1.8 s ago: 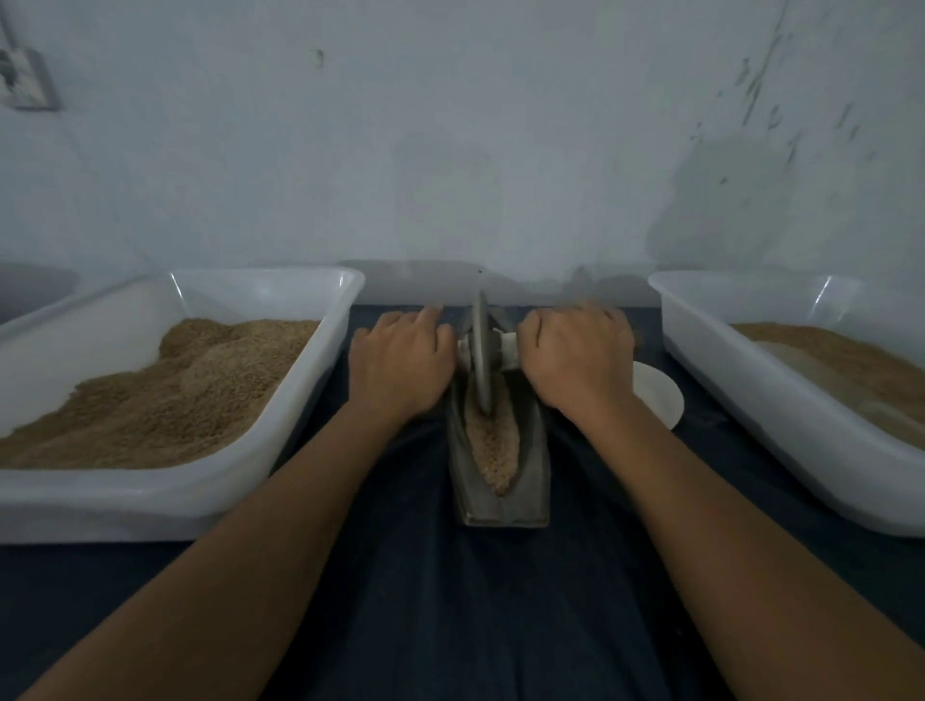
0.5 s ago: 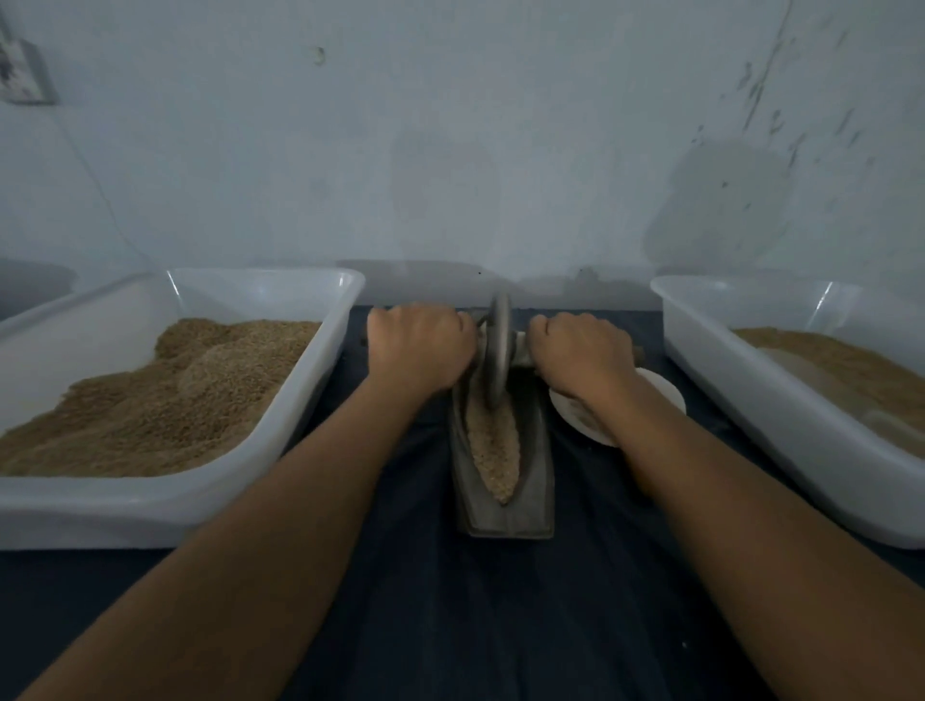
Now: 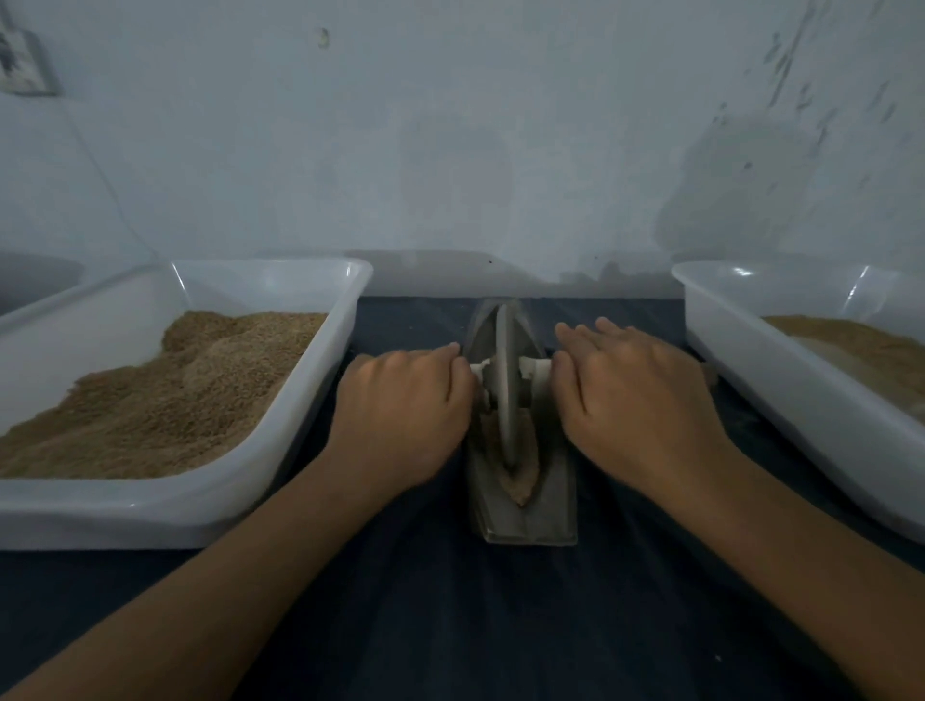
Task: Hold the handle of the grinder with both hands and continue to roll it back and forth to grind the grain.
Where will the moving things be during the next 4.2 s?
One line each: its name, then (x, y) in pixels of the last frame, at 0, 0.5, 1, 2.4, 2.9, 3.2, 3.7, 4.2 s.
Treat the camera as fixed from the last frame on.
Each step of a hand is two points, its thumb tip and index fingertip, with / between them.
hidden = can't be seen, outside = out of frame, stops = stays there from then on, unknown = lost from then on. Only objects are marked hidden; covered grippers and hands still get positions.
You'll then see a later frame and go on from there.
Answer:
metal grinding wheel with wooden handle: (507, 382) (512, 386) (497, 342) (493, 343) (508, 348) (503, 363) (509, 331) (500, 366)
left hand: (455, 358)/(452, 379) (458, 356)/(451, 343) (461, 319)/(449, 342) (453, 324)/(443, 355) (465, 326)/(453, 350) (463, 338)/(446, 371) (473, 298)/(456, 275) (468, 335)/(466, 312)
right hand: (573, 350)/(579, 357) (578, 359)/(573, 336) (566, 301)/(563, 343) (550, 303)/(554, 346) (561, 320)/(555, 353) (563, 326)/(556, 335) (559, 299)/(565, 336) (560, 334)/(564, 347)

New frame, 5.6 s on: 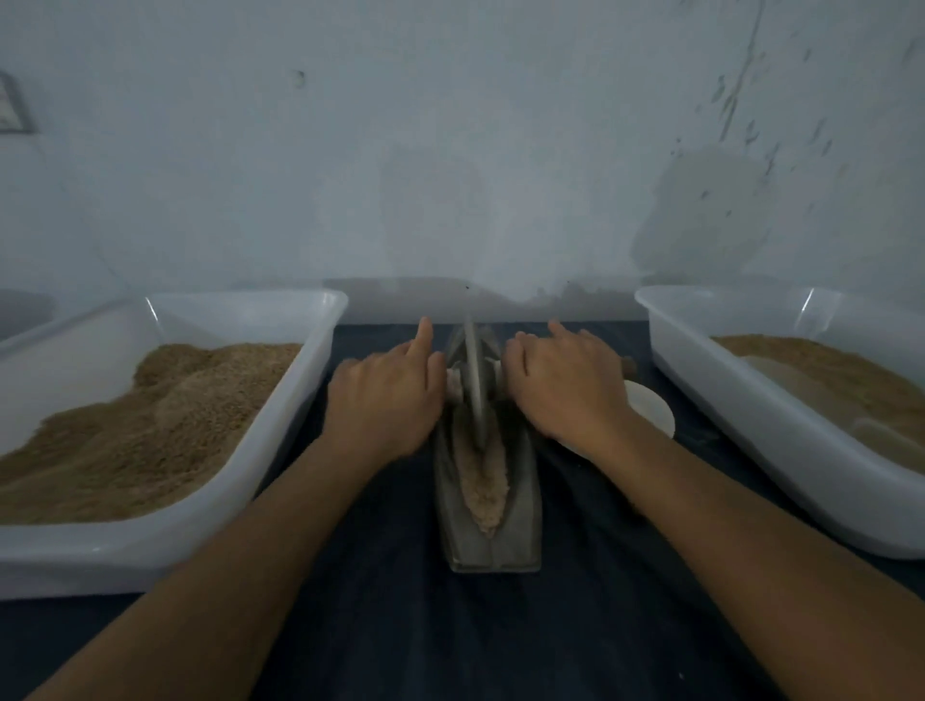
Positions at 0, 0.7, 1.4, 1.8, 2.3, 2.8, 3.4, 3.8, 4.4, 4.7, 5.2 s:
metal grinding wheel with wooden handle: (476, 380) (475, 373) (479, 371) (488, 405) (475, 366) (472, 368) (481, 396) (485, 388) (478, 368) (476, 416) (481, 373)
left hand: (435, 349)/(423, 306) (443, 350)/(436, 319) (441, 342)/(424, 308) (433, 395)/(411, 352) (435, 340)/(420, 370) (440, 344)/(428, 369) (444, 372)/(432, 386) (439, 360)/(421, 388) (439, 341)/(429, 367) (416, 379)/(429, 387) (415, 350)/(413, 377)
right hand: (527, 344)/(529, 377) (512, 342)/(513, 355) (521, 338)/(521, 362) (531, 374)/(529, 350) (528, 332)/(528, 363) (522, 337)/(523, 368) (522, 363)/(525, 351) (520, 345)/(516, 366) (514, 336)/(519, 376) (523, 392)/(517, 359) (520, 340)/(523, 360)

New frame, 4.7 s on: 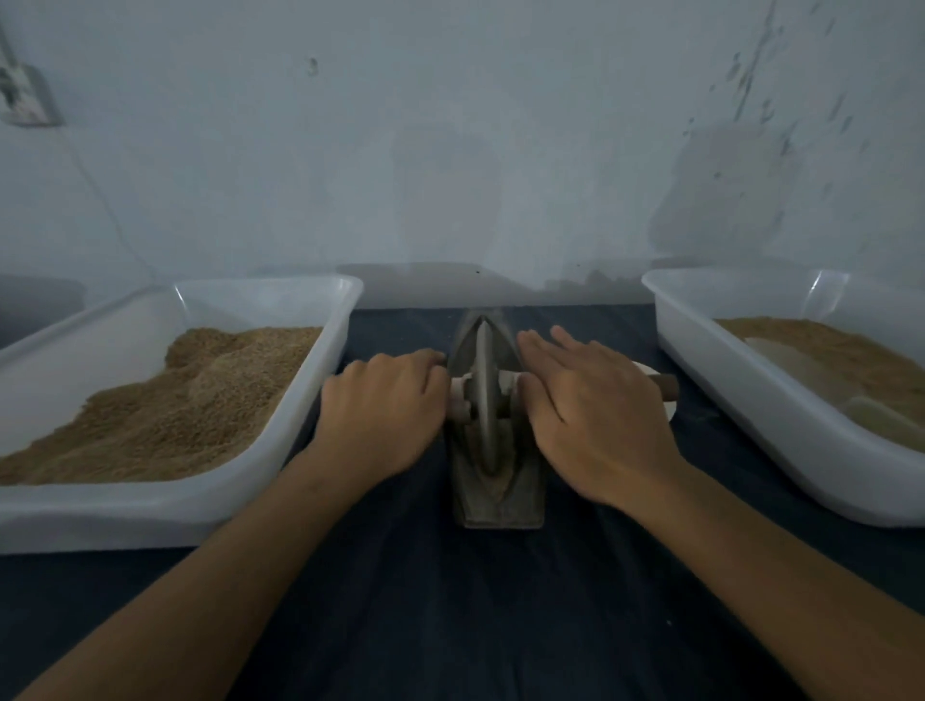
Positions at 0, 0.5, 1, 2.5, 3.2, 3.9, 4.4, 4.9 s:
metal grinding wheel with wooden handle: (486, 395) (491, 355) (489, 361) (491, 364) (487, 386) (493, 388) (484, 341) (483, 387)
left hand: (430, 360)/(441, 368) (428, 334)/(426, 359) (425, 340)/(423, 357) (442, 335)/(430, 363) (436, 373)/(417, 394) (438, 374)/(424, 394) (437, 321)/(427, 345) (432, 370)/(429, 384)
right hand: (529, 371)/(525, 341) (528, 324)/(532, 343) (524, 318)/(531, 348) (532, 330)/(530, 359) (529, 346)/(526, 330) (540, 357)/(548, 328) (520, 307)/(531, 341) (534, 360)/(542, 340)

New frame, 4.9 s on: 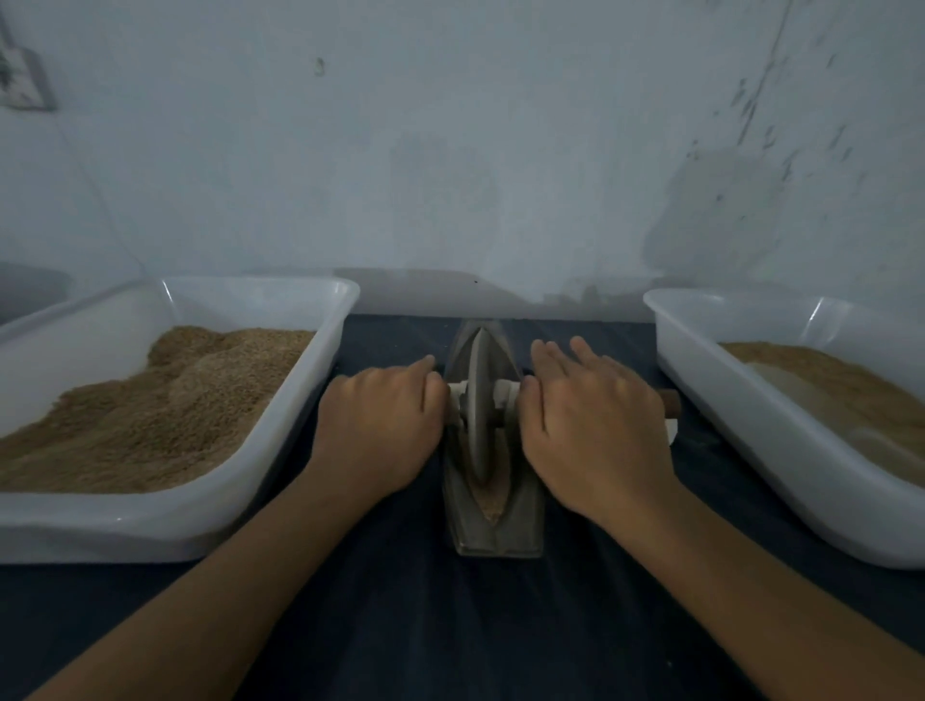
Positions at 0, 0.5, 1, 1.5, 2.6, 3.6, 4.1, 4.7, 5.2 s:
metal grinding wheel with wooden handle: (480, 402) (485, 354) (491, 405) (481, 359) (490, 361) (488, 355) (479, 391) (480, 350) (484, 384)
left hand: (428, 382)/(423, 396) (432, 330)/(425, 355) (433, 386)/(426, 373) (435, 339)/(420, 358) (444, 333)/(425, 343) (431, 330)/(423, 354) (431, 370)/(420, 394) (431, 336)/(422, 357) (431, 356)/(421, 382)
right hand: (536, 377)/(543, 356) (518, 316)/(531, 360) (544, 381)/(536, 376) (516, 320)/(534, 363) (527, 331)/(540, 373) (520, 318)/(532, 359) (525, 357)/(530, 356) (514, 320)/(529, 352) (525, 348)/(531, 360)

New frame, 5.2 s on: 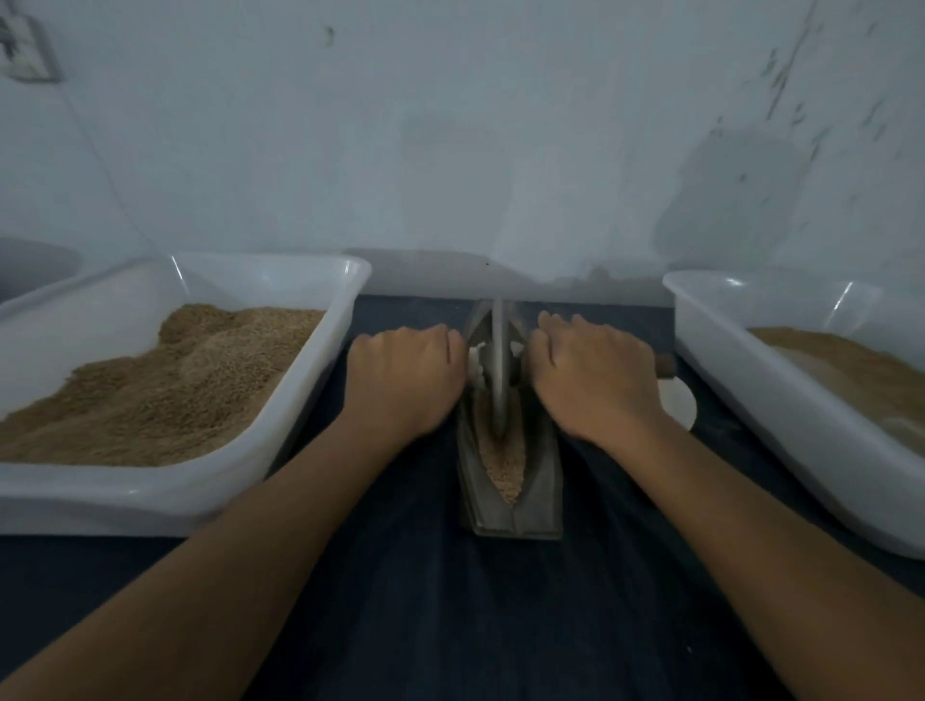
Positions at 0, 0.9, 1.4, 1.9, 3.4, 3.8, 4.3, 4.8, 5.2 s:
metal grinding wheel with wooden handle: (499, 364) (511, 332) (490, 392) (496, 335) (495, 347) (505, 397) (506, 325) (509, 396) (500, 337)
left hand: (445, 335)/(434, 361) (469, 302)/(451, 327) (436, 387)/(422, 408) (446, 316)/(437, 333) (441, 325)/(429, 345) (445, 378)/(440, 385) (458, 296)/(444, 314) (450, 371)/(430, 346) (454, 308)/(437, 282)
right hand: (542, 328)/(548, 341) (546, 312)/(557, 345) (544, 362)/(539, 336) (529, 297)/(543, 343) (530, 302)/(548, 349) (564, 359)/(543, 346) (547, 297)/(551, 333) (563, 368)/(551, 342) (537, 301)/(540, 339)

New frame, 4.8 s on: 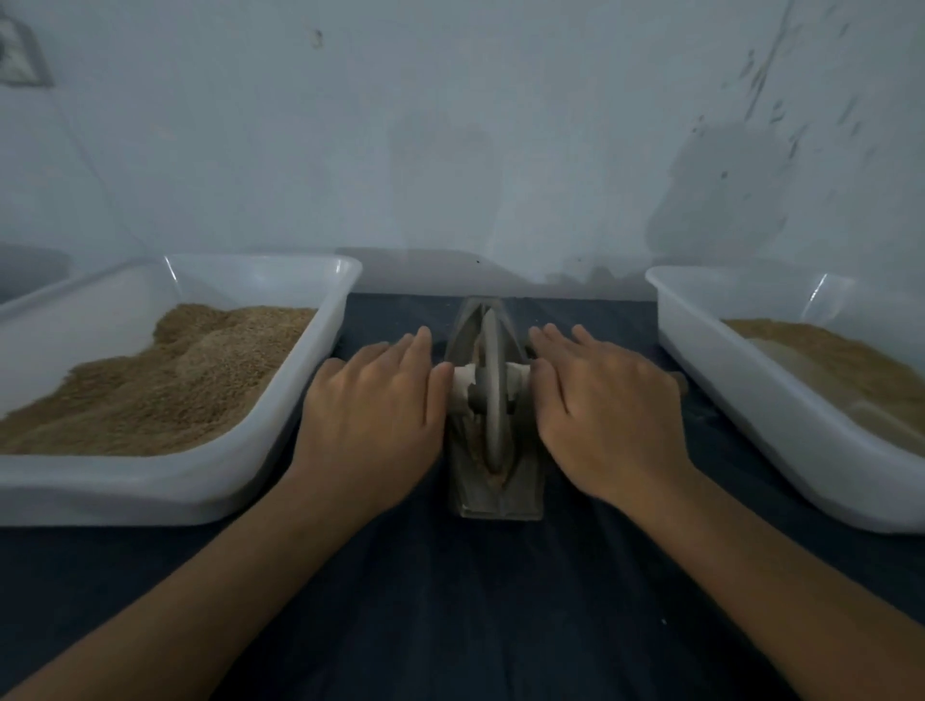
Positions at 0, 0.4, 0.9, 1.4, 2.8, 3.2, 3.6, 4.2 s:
metal grinding wheel with wooden handle: (494, 387) (487, 333) (486, 346) (493, 364) (483, 322) (489, 359) (488, 383) (495, 340)
left hand: (437, 364)/(419, 341) (443, 305)/(426, 280) (442, 324)/(419, 351) (450, 338)/(431, 322) (445, 308)/(430, 327) (448, 332)/(418, 366) (436, 359)/(422, 387) (451, 307)/(434, 331)
right hand: (545, 360)/(534, 335) (522, 297)/(526, 334) (523, 305)/(538, 353) (530, 334)/(535, 373) (503, 282)/(532, 316) (522, 321)/(545, 367) (531, 339)/(560, 397) (527, 301)/(544, 343)

